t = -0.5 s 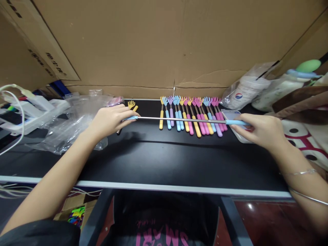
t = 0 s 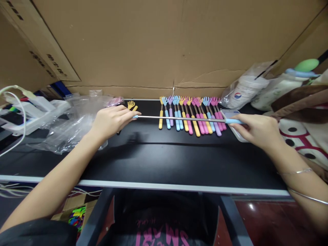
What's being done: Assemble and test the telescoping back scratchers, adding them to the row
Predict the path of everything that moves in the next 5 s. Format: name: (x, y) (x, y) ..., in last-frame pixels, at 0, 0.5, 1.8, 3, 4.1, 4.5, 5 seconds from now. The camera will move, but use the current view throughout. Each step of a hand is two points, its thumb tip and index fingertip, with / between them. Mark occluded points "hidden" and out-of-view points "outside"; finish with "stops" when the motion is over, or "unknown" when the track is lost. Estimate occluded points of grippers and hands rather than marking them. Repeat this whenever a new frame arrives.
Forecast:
blue telescoping back scratcher: (184, 119) (184, 129) (190, 121) (191, 111) (192, 116) (195, 117) (184, 125)
left hand: (134, 116)/(137, 113) (155, 129)/(152, 127) unknown
right hand: (230, 124)/(232, 121) (210, 133)/(211, 130) (247, 125)/(260, 126) (289, 116)/(293, 113) (286, 116)/(294, 119) (284, 117)/(294, 118) (238, 123)/(240, 124)

